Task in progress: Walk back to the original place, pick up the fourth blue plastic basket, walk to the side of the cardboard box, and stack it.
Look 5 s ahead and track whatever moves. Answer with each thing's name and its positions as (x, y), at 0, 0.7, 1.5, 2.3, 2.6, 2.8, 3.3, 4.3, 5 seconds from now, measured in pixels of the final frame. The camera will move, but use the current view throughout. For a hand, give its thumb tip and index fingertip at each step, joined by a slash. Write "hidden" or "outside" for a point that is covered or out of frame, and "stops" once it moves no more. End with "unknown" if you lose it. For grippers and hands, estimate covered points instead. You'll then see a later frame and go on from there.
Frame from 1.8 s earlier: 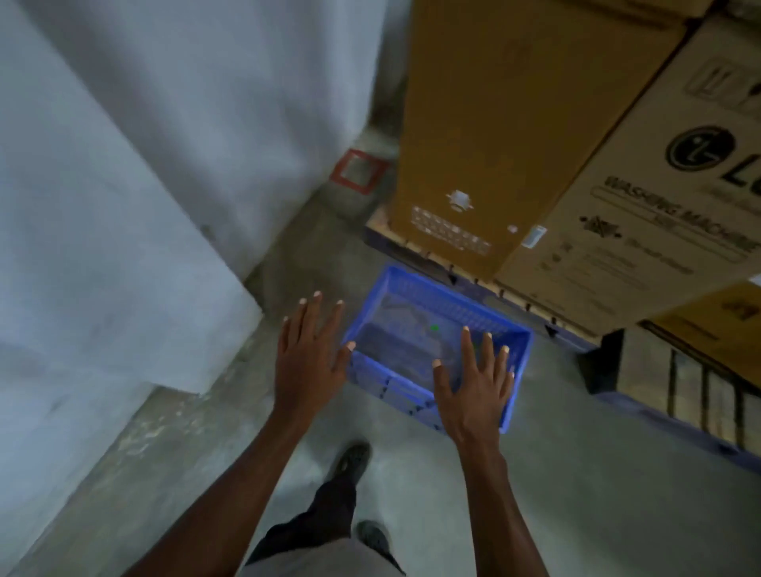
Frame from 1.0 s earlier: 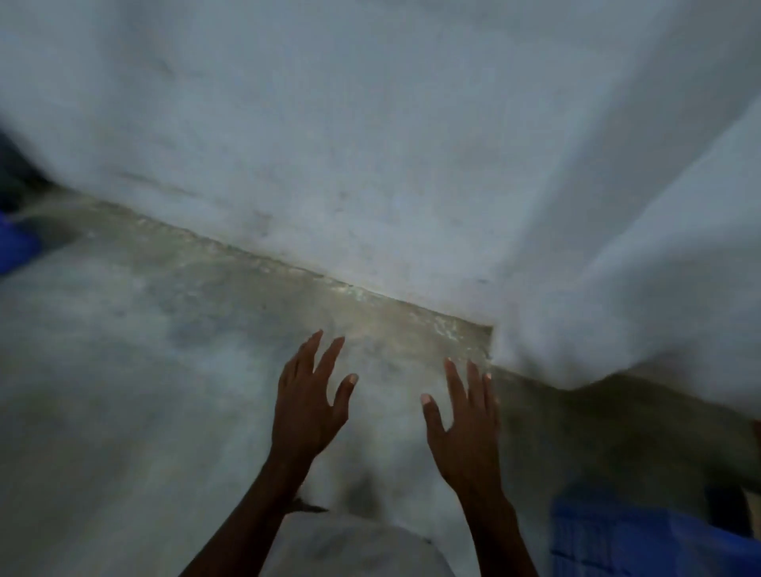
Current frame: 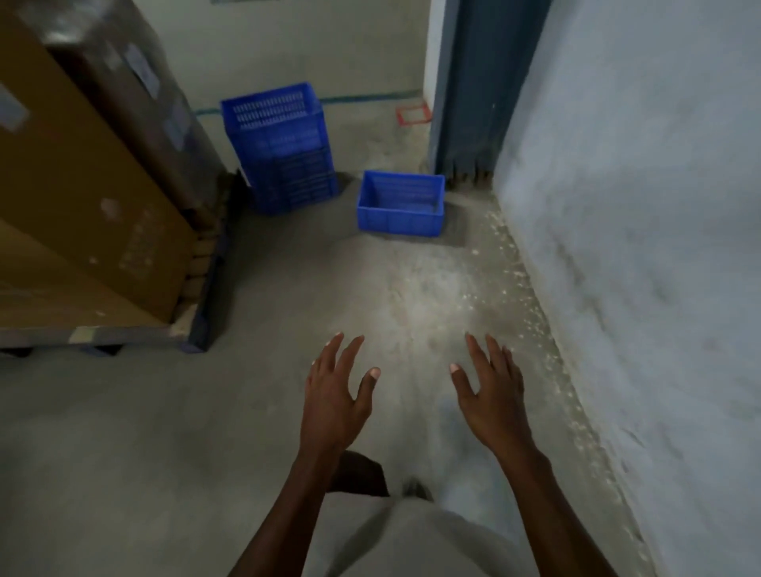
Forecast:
blue plastic basket with lattice bottom: (402, 203) (402, 203) (402, 203) (404, 211) (404, 209) (404, 195) (409, 105) (457, 71) (445, 192)
left hand: (375, 370)/(359, 337) (376, 116)/(368, 112) (381, 148)/(378, 146) (367, 186)/(363, 191) (365, 182)/(366, 190) (365, 166)/(365, 174) (356, 58)/(357, 72) outside/(426, 1) (535, 80)/(513, 104)
right hand: (457, 367)/(471, 335) (435, 140)/(445, 134) (432, 150)/(439, 151) (439, 192)/(444, 201) (444, 188)/(440, 194) (448, 173)/(444, 179) (470, 66)/(464, 79) (524, 52)/(508, 69) (379, 214)/(379, 228)

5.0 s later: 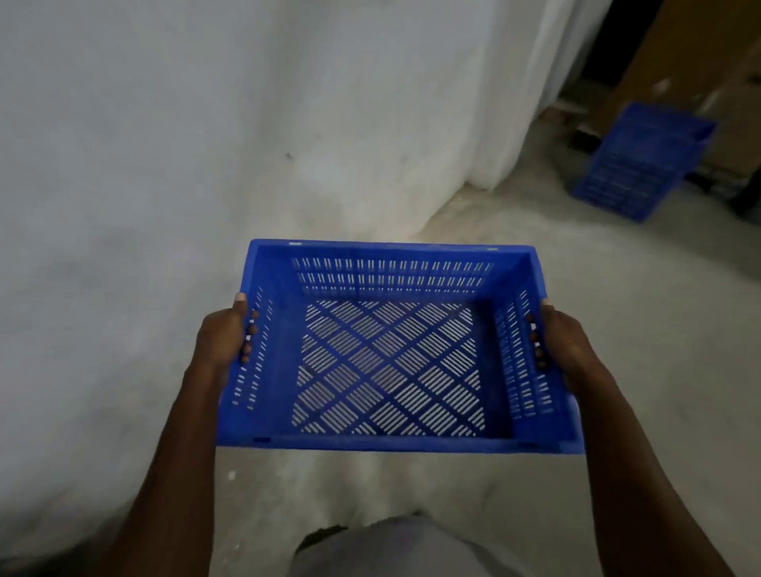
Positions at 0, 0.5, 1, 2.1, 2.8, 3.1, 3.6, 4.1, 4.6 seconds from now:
blue plastic basket with lattice bottom: (397, 347) (574, 289) (645, 185) (718, 66) (725, 56) (708, 67) (691, 84) stops
left hand: (242, 291)/(258, 323) (462, 210)/(461, 238) (558, 124)/(556, 145) (649, 43)/(648, 55) (668, 35)/(667, 45) (655, 54)/(656, 60) (643, 72)/(645, 76) (638, 76)/(640, 80) (642, 73)/(640, 81)
right hand: (545, 300)/(528, 325) (737, 302)/(703, 323) outside/(751, 229) outside outside outside/(756, 86) (741, 95)/(732, 104) stops

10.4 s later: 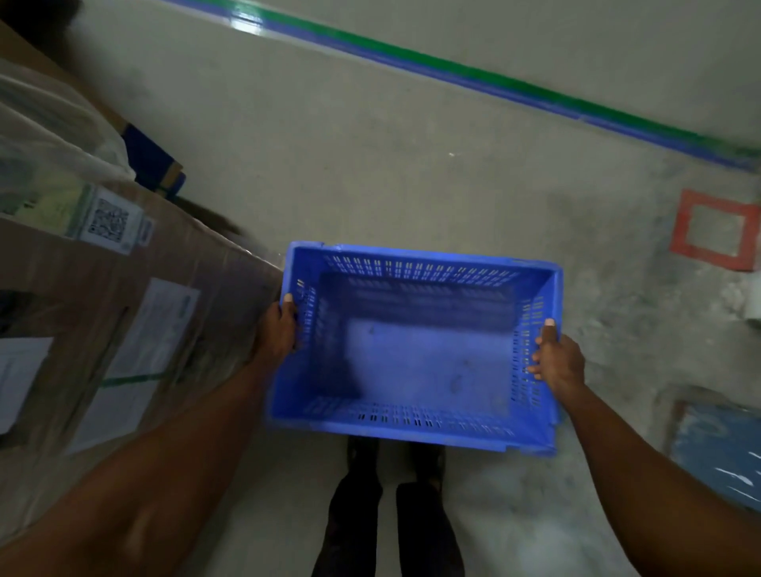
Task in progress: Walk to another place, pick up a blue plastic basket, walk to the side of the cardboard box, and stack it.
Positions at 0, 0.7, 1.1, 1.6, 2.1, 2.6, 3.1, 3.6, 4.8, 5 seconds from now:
blue plastic basket with solid bottom: (416, 349) (413, 442) outside hidden hidden hidden hidden hidden hidden hidden
left hand: (289, 293)/(294, 318) (14, 375)/(83, 410) unknown
right hand: (550, 318)/(536, 346) outside/(751, 401) outside unknown

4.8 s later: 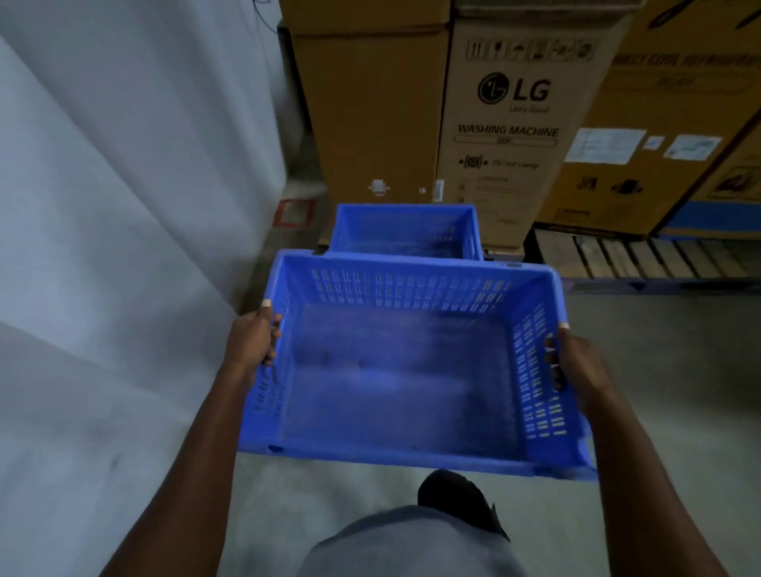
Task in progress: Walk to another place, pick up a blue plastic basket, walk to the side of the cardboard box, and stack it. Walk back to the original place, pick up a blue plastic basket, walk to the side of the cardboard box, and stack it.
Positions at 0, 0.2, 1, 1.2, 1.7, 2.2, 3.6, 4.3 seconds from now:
blue plastic basket with solid bottom: (416, 363) (415, 295) (417, 189) (413, 182) (408, 185) (408, 189) (408, 172) (408, 172)
left hand: (267, 299)/(282, 320) (285, 248)/(298, 267) (328, 172)/(336, 184) (328, 168)/(336, 180) (326, 171)/(334, 181) (325, 178)/(334, 189) (455, 189)/(452, 174) (555, 415)/(614, 402)
right hand: (563, 322)/(545, 345) (540, 263)/(526, 284) (503, 173)/(497, 187) (496, 168)/(490, 182) (490, 172)/(484, 187) (491, 176)/(485, 189) (513, 211)/(541, 197) (554, 470)/(608, 531)

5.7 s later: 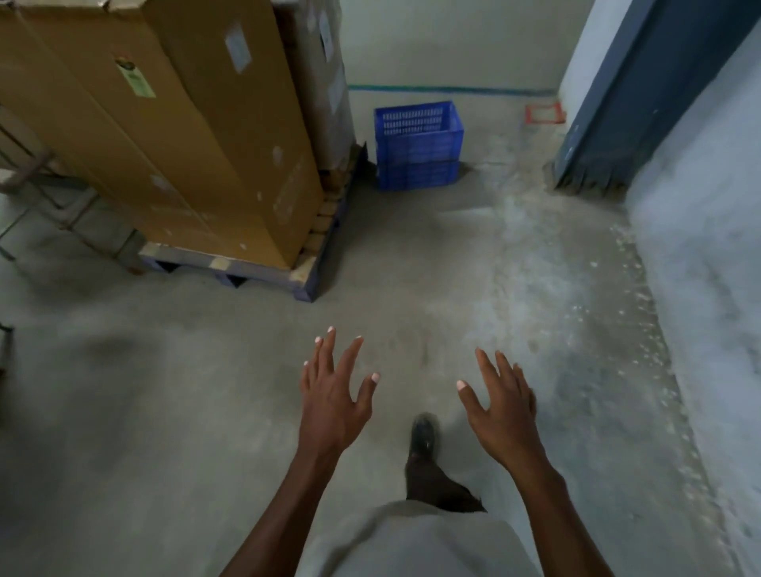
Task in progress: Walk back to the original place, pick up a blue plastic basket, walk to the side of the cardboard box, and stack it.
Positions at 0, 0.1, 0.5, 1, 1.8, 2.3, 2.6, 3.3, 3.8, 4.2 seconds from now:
dirty blue plastic basket with lattice bottom: (419, 133) (419, 133) (419, 133) (419, 133) (419, 133) (419, 133) (420, 140) (422, 75) (419, 18) (405, 23)
left hand: (375, 374)/(359, 340) (378, 322)/(363, 296) (384, 164)/(372, 151) (400, 63)/(395, 61) (399, 64)/(394, 64) (385, 119)/(374, 120) (378, 118)/(379, 128) (375, 50)/(378, 60) outside/(368, 3) (350, 4)/(361, 20)
right hand: (464, 382)/(482, 348) (462, 319)/(478, 291) (446, 164)/(458, 149) (447, 74)/(460, 69) (445, 60)/(450, 63) (448, 113)/(457, 115) (452, 113)/(456, 124) (463, 38)/(463, 48) outside outside

